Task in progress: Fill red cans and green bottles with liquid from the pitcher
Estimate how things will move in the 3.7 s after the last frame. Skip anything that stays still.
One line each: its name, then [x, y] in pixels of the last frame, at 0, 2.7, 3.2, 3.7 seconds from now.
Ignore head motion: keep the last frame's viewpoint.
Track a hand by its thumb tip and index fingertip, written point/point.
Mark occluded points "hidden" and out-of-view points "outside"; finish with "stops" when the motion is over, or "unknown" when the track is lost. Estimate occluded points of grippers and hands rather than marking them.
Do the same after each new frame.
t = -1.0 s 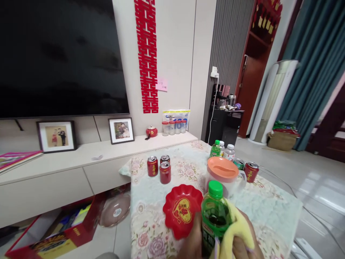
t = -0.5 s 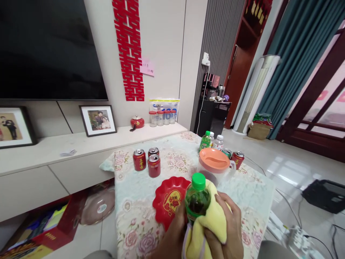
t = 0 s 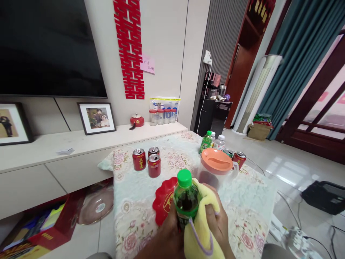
green plastic bottle with green cap: [186, 204] [182, 193] [185, 192] [183, 194]
yellow cloth with purple trim: [203, 227] [191, 230] [192, 218] [187, 228]
left hand: [188, 215]/[188, 199] [193, 215]/[190, 189] [199, 228]/[197, 198] [191, 216]/[185, 187]
right hand: [205, 204]/[199, 186] [196, 203]/[194, 193] [198, 198]/[200, 183] [190, 211]/[196, 193]

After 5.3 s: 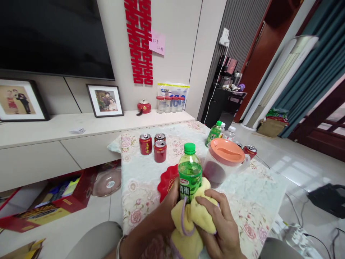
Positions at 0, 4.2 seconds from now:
green plastic bottle with green cap: [190, 177] [197, 188]
left hand: [202, 221]/[196, 177] [204, 221]/[200, 183]

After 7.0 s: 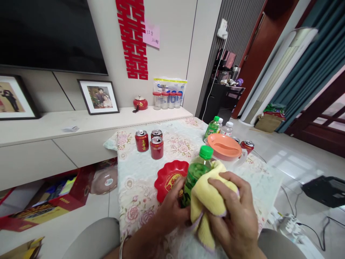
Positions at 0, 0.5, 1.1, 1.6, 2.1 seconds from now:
green plastic bottle with green cap: [196, 177] [196, 184] [184, 172] [198, 185] [227, 214]
yellow cloth with purple trim: [211, 201] [211, 232] [193, 241] [203, 235] [203, 235]
left hand: [203, 213]/[197, 178] [196, 215]/[200, 185] [188, 191]/[186, 172] [198, 207]/[196, 177] [202, 245]/[205, 193]
right hand: [210, 198]/[208, 183] [208, 234]/[205, 218] [187, 253]/[191, 218] [222, 191]/[219, 170] [258, 205]/[252, 180]

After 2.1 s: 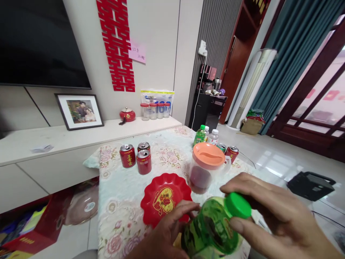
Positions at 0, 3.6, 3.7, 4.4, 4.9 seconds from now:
green plastic bottle with green cap: [213, 229] [210, 140] stops
red drink can: [144, 163] [143, 160] [143, 160] [164, 191] [166, 191]
left hand: outside/[192, 208] [150, 165]/[141, 158] [150, 165]/[140, 158] [169, 198]/[161, 184] [170, 201]/[163, 184]

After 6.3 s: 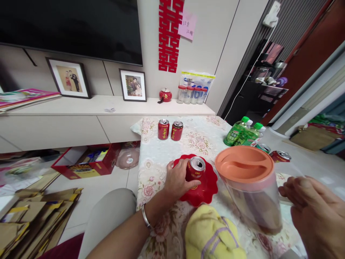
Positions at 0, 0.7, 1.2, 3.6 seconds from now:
clear pitcher with orange lid: [254, 188] [244, 185] [242, 183] [239, 176]

